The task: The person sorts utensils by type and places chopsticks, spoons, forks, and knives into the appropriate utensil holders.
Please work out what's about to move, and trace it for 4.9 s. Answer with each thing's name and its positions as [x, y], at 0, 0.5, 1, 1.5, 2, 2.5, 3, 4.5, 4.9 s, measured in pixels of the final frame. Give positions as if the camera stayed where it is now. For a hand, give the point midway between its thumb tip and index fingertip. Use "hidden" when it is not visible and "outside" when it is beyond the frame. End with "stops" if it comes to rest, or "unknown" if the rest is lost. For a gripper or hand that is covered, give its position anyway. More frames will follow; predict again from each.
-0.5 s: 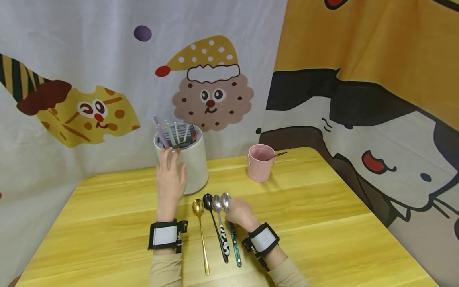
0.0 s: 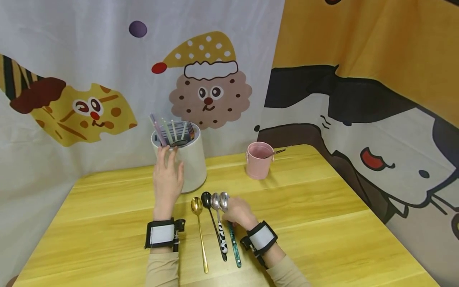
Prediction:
green-handled spoon: [231, 229] [229, 217] [216, 151] [200, 128] [185, 137] hidden hidden hidden hidden
spoon with black-and-white patterned handle: [219, 223] [219, 223] [219, 223] [219, 223] [219, 223] [219, 223] [219, 223] [221, 224] [220, 205]
right hand: [228, 219] [228, 206] [223, 145] [205, 123] [188, 136] [193, 141] [207, 165] [219, 219] [220, 198]

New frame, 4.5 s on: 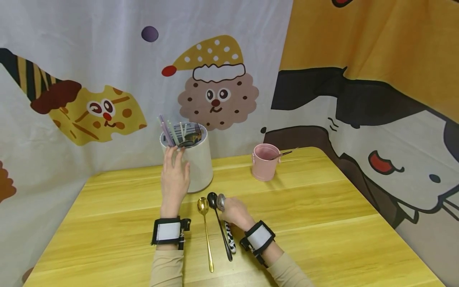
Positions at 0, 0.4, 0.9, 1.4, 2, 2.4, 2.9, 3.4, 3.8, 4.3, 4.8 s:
spoon with black-and-white patterned handle: [227, 224] [226, 205] [216, 131] [205, 130] hidden hidden hidden hidden hidden hidden hidden
black spoon: [220, 226] [220, 226] [220, 226] [220, 226] [220, 226] [220, 226] [222, 225] [216, 185] [213, 143] [214, 125] [207, 130]
right hand: [225, 219] [226, 198] [221, 130] [208, 128] [206, 157] [217, 212] [220, 216] [218, 178] [218, 137] [221, 121] [213, 126]

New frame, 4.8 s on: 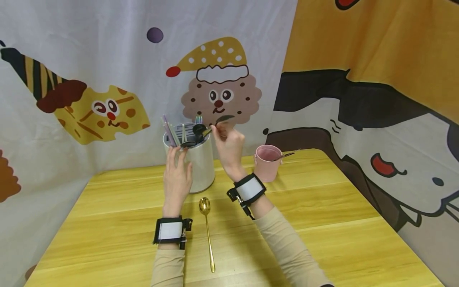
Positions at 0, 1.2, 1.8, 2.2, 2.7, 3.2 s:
gold spoon: [208, 234] [208, 234] [209, 235] [213, 227] [216, 167] [220, 128]
right hand: [216, 126] [207, 206] [209, 223] [212, 217] [218, 159] [224, 126]

